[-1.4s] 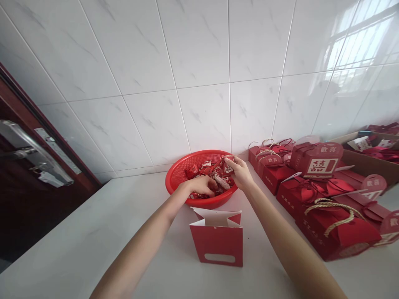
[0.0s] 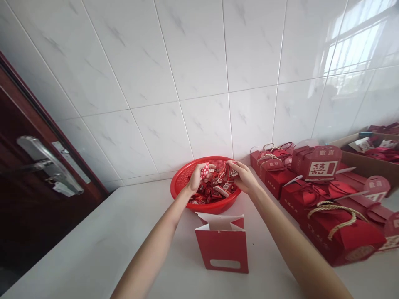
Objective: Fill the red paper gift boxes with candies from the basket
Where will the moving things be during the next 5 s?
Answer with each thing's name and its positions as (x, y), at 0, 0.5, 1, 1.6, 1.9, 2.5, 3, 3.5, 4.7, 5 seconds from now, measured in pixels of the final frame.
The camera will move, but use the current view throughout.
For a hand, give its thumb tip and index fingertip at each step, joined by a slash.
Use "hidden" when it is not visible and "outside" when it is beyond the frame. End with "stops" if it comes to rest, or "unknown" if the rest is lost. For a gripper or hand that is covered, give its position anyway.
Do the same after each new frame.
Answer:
red paper gift box with window: (223, 246) (223, 246) (223, 246) (225, 241) (225, 245) (224, 244) (224, 241) (224, 245) (224, 241) (217, 240)
bunch of red candy packets: (231, 170) (229, 178) (250, 198) (233, 198) (219, 204) (216, 202) (217, 195) (214, 214) hidden hidden
red candy with white dots: (205, 173) (198, 175) (221, 204) hidden hidden hidden hidden hidden hidden hidden
left hand: (208, 163)/(216, 173) (197, 174)/(194, 164) (204, 218)/(209, 224) (213, 223)/(213, 204) (214, 224)/(218, 211) (211, 222)/(215, 208) (210, 221)/(212, 203) (212, 221)/(218, 211) (211, 225)/(211, 203) (206, 222)/(203, 203)
right hand: (227, 162)/(228, 163) (217, 172)/(211, 170) (235, 201)/(242, 210) (227, 205)/(232, 211) (217, 207)/(221, 213) (213, 209)/(220, 216) (212, 202)/(216, 203) (213, 215)/(208, 212) (217, 221)/(211, 216) (226, 207)/(215, 190)

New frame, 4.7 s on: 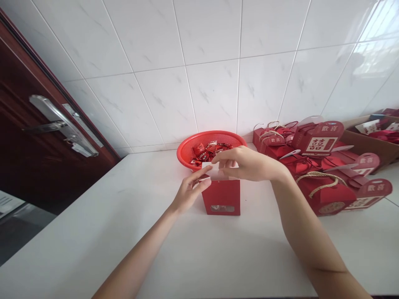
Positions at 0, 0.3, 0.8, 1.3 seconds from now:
red paper gift box with window: (221, 194) (215, 191) (217, 175) (217, 178)
left hand: (211, 179)/(213, 165) (208, 178)/(205, 165) (203, 155)/(190, 135) (201, 155)/(195, 154)
right hand: (217, 174)/(213, 171) (226, 164)/(217, 152) (227, 142)/(234, 154) (221, 143)/(218, 144)

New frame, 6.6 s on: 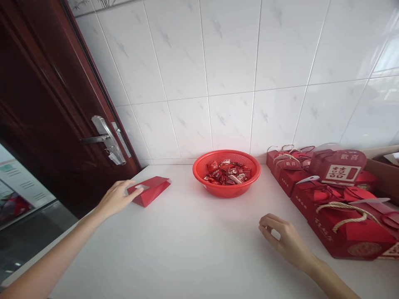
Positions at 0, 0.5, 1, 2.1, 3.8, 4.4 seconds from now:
red paper gift box with window: (150, 190) hidden hidden (211, 211) (211, 219) (211, 219)
right hand: (260, 225)/(262, 234) (262, 220)/(263, 230) (259, 220)/(262, 233) (224, 194)/(225, 200) unknown

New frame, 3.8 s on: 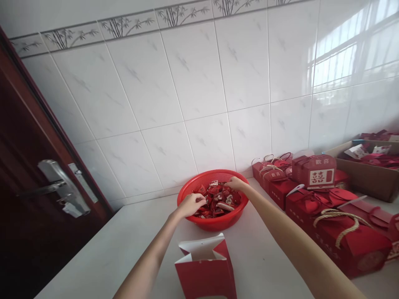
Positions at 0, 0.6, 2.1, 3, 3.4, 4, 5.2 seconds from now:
left hand: (207, 201)/(207, 205) (220, 215)/(216, 203) (216, 210)/(218, 205) (211, 193)/(212, 185) (209, 189)/(210, 184) (208, 189)/(212, 183) (211, 190)/(213, 187)

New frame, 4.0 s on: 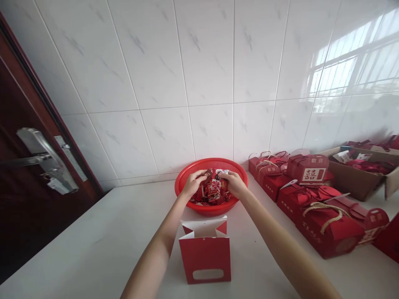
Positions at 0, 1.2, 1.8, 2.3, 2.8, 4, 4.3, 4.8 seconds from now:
red and white cartoon candy packet bunch: (223, 176) (225, 174) (234, 173) (234, 172) (229, 169) (224, 181) (224, 185) (223, 202)
small red and gold candy: (206, 174) (207, 176) hidden hidden (210, 173) (201, 186) (201, 190) hidden
left hand: (207, 176)/(211, 171) (211, 177)/(212, 175) (213, 188)/(217, 185) (222, 195)/(225, 198) (216, 171)/(215, 178) (198, 193)/(202, 185) (199, 197)/(200, 187) (197, 227)/(209, 228)
right hand: (217, 174)/(220, 173) (221, 173)/(223, 172) (230, 168)/(233, 168) (231, 167)/(234, 168) (230, 165)/(231, 164) (223, 175)/(221, 170) (222, 179)/(220, 176) (220, 203)/(221, 197)

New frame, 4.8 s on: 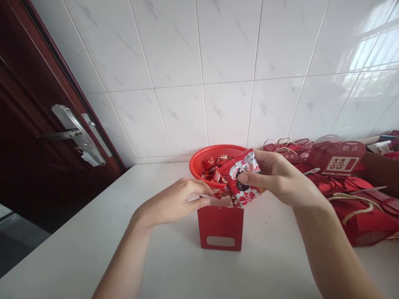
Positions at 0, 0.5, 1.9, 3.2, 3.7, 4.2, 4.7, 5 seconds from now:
red and white cartoon candy packet bunch: (242, 179) (232, 182) (240, 166) (246, 167) (247, 166) (247, 167) (247, 165) (260, 164)
left hand: (211, 201)/(222, 204) (213, 204)/(223, 191) (226, 185)/(228, 180) (222, 177)/(222, 162) (219, 173)/(218, 162) (220, 172)/(219, 162) (217, 174)/(214, 169) (216, 198)/(218, 202)
right hand: (239, 179)/(238, 174) (228, 181)/(230, 182) (237, 158)/(237, 156) (242, 162)/(239, 161) (243, 159)/(241, 158) (243, 160)/(244, 160) (245, 158)/(246, 158) (256, 159)/(256, 158)

